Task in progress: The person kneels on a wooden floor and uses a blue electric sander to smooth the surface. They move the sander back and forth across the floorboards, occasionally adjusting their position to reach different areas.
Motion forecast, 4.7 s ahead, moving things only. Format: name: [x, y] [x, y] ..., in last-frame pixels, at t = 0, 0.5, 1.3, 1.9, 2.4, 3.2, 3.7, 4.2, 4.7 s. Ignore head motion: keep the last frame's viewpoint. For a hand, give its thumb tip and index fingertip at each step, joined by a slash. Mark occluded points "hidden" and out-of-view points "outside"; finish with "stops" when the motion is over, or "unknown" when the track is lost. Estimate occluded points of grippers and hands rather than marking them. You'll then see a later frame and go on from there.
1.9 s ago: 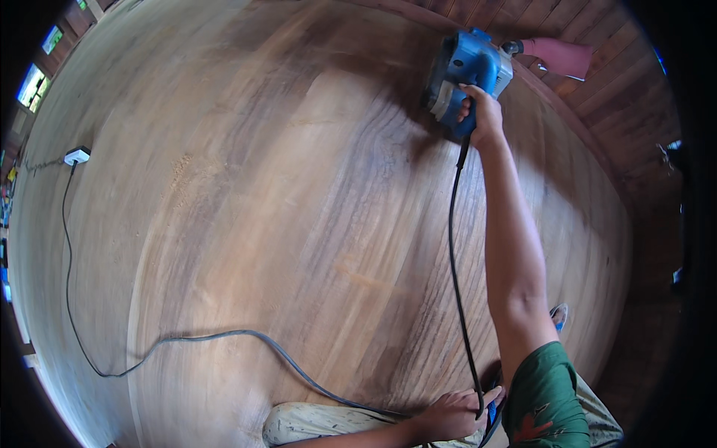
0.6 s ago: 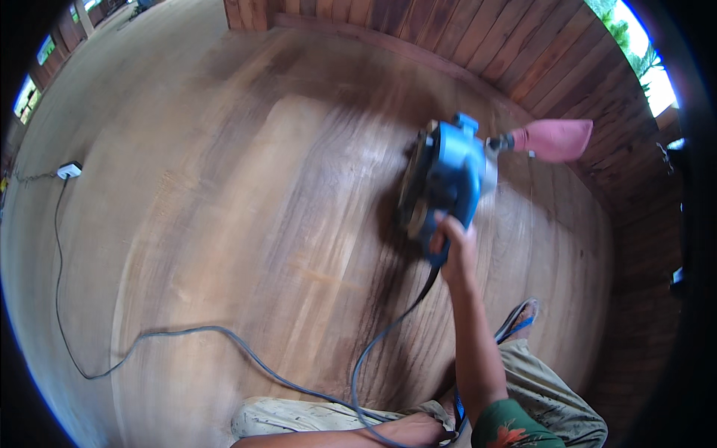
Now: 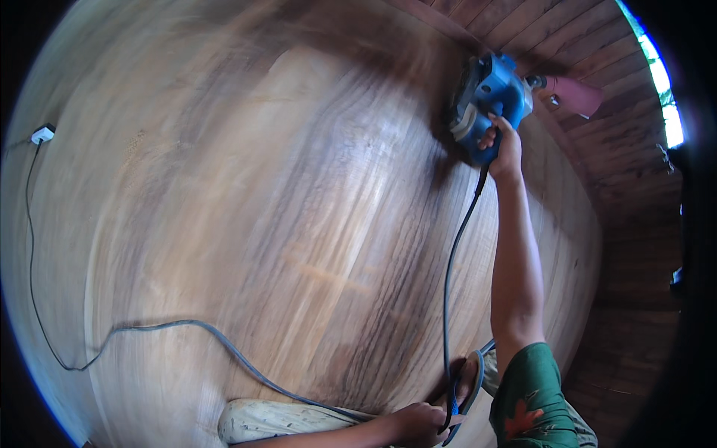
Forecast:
blue electric belt sander with pink dust bag: [490, 106] [485, 131] [466, 35] [463, 32] [470, 1] outside [481, 21] outside outside
left hand: [441, 434]/[451, 427] [475, 447]/[472, 443] [485, 430]/[493, 419] [524, 390]/[536, 369] [578, 286]/[563, 275] [547, 276]/[539, 283] [561, 254]/[528, 262] [569, 280]/[535, 284] [538, 293]/[533, 281]
right hand: [493, 117]/[488, 116] [488, 189]/[491, 203] [472, 42]/[470, 46] [465, 60]/[474, 75] [458, 17]/[465, 34] outside [469, 46]/[477, 61] [463, 16]/[470, 28] outside

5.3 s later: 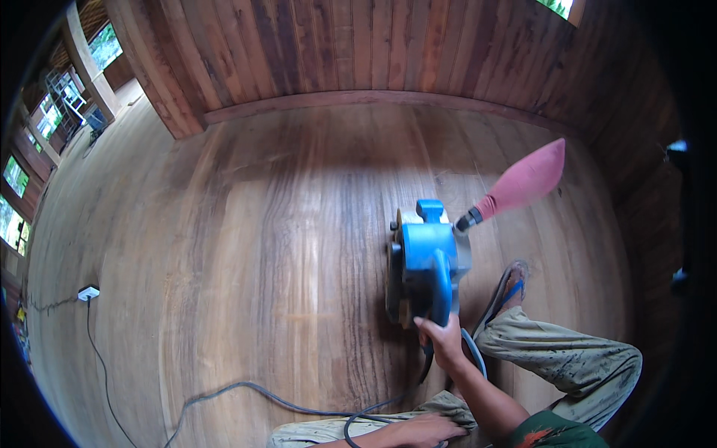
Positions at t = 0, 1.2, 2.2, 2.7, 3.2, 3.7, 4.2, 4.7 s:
blue electric belt sander with pink dust bag: [427, 263] [440, 184] [414, 144] [431, 183] [440, 265] [435, 207] [440, 162] [441, 282]
left hand: [448, 446]/[456, 437] [447, 427]/[458, 416] [442, 429]/[439, 429] [447, 436]/[451, 432] [443, 432]/[460, 421] [447, 437]/[455, 428] [451, 433]/[456, 426] [451, 428]/[454, 422]
right hand: [417, 318]/[425, 327] [442, 207]/[448, 215] [421, 157]/[422, 160] [437, 208]/[443, 213] [441, 308]/[447, 316] [440, 226]/[441, 231] [445, 169]/[448, 173] [442, 317]/[447, 321]

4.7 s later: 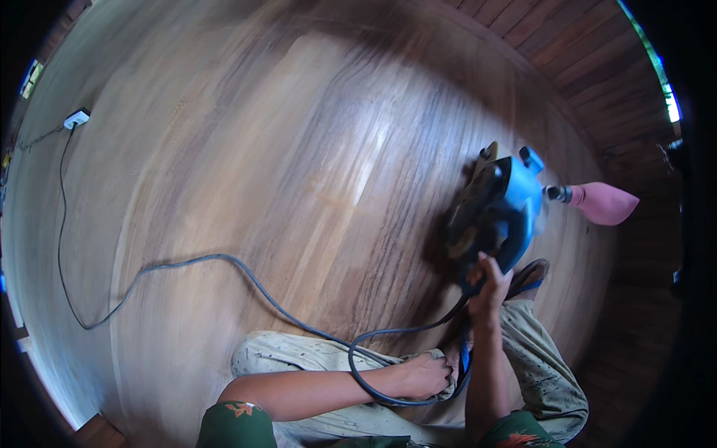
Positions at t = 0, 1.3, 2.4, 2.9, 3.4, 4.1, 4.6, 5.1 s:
blue electric belt sander with pink dust bag: [499, 215] [473, 99] [430, 35] [445, 100] [471, 112] [473, 51] [430, 34] outside
left hand: [432, 390]/[437, 384] [461, 392]/[468, 388] [463, 402]/[462, 395] [464, 414]/[462, 408] [441, 423]/[446, 419] [481, 391]/[484, 388] [496, 291]/[499, 287] [490, 304]/[491, 302]
right hand: [484, 253]/[486, 260] [476, 134]/[481, 144] [434, 46]/[440, 51] [449, 142]/[458, 150] [473, 144]/[477, 153] [482, 65]/[480, 69] [454, 77]/[448, 78] [426, 0]/[429, 5]

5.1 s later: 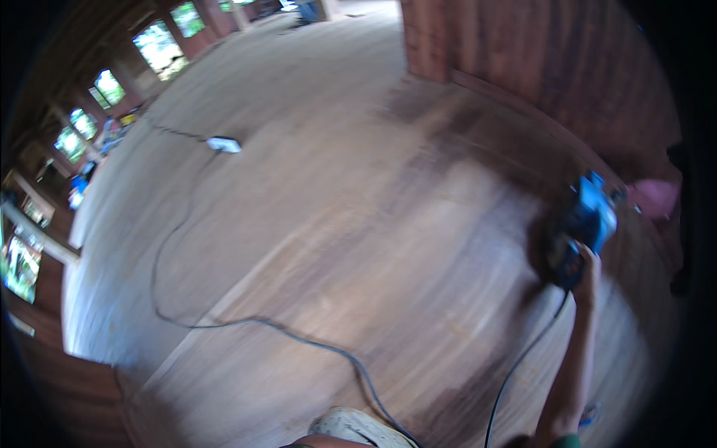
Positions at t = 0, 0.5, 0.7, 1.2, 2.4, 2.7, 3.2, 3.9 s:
blue electric belt sander with pink dust bag: [580, 230] [579, 232] [567, 299] [580, 256] [583, 214] [584, 215] [590, 173] [610, 209]
right hand: [579, 243]/[579, 249] [573, 255]/[576, 252] [551, 331]/[557, 321] [564, 285]/[564, 294] [567, 229]/[569, 237] [574, 229]/[573, 228] [585, 180]/[586, 183] [605, 227]/[606, 227]

